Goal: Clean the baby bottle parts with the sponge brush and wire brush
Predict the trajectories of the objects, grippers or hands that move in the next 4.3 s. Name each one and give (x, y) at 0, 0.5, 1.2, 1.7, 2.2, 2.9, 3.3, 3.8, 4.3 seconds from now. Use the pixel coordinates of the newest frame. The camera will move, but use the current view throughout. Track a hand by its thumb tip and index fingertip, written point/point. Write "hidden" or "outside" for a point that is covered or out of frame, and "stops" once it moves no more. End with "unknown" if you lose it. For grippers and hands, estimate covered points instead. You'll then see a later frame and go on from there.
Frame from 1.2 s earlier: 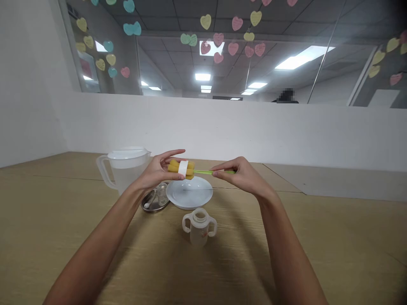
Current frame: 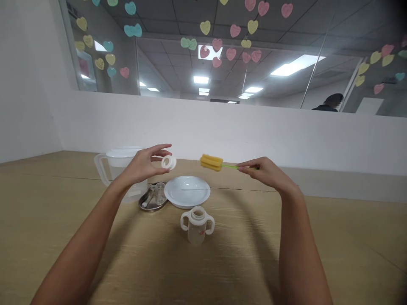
yellow sponge brush with green handle: (228, 165) (209, 168) (204, 171) (223, 163) (221, 165) (219, 166) stops
white bottle collar ring: (169, 163) (176, 170) (177, 175) (157, 187) (154, 199) hidden hidden hidden (156, 200)
left hand: (174, 170)/(174, 146) (180, 178)/(184, 149) (182, 181)/(183, 153) (156, 192)/(164, 179) (158, 199)/(161, 192) (161, 205)/(163, 198) (160, 204)/(160, 198) (160, 205)/(160, 198) (171, 192)/(171, 183)
right hand: (238, 169)/(235, 169) (224, 170)/(219, 170) (218, 172)/(213, 172) (233, 166)/(229, 165) (232, 168)/(228, 168) (231, 169)/(226, 169) stops

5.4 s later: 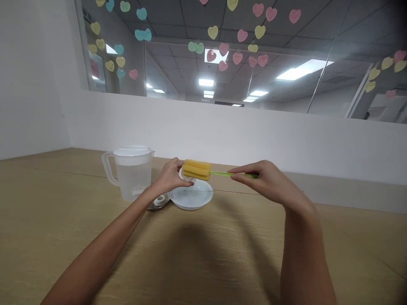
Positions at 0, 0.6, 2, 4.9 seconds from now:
yellow sponge brush with green handle: (219, 174) (202, 177) (232, 172) (228, 202)
baby bottle with two handles: hidden (195, 177) (190, 179) (204, 223)
right hand: (234, 175)/(228, 174) (208, 179)/(209, 184) (241, 175)/(240, 175) (219, 185)/(215, 187)

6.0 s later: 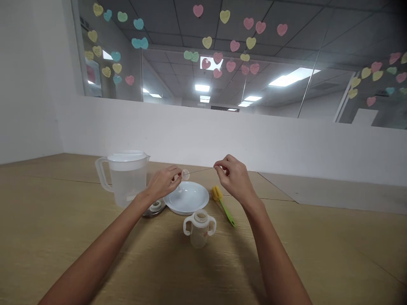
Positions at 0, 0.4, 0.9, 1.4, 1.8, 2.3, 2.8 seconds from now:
thin wire brush: (203, 169) (201, 174) (199, 174) (212, 172) (237, 169) (230, 181) (226, 190)
clear silicone straw with round end: (183, 175) (190, 178) (196, 175) (197, 173) (192, 176) (186, 191) (194, 197)
left hand: (181, 177)/(181, 178) (188, 180)/(189, 182) (194, 177)/(197, 178) (194, 175)/(198, 175) (191, 176)/(194, 177) (184, 191)/(183, 195) (193, 200)/(194, 200)
right hand: (218, 167)/(213, 170) (213, 171)/(208, 175) (208, 173)/(203, 177) (230, 170)/(226, 175) (260, 168)/(259, 172) (248, 179)/(247, 182) (242, 187)/(240, 188)

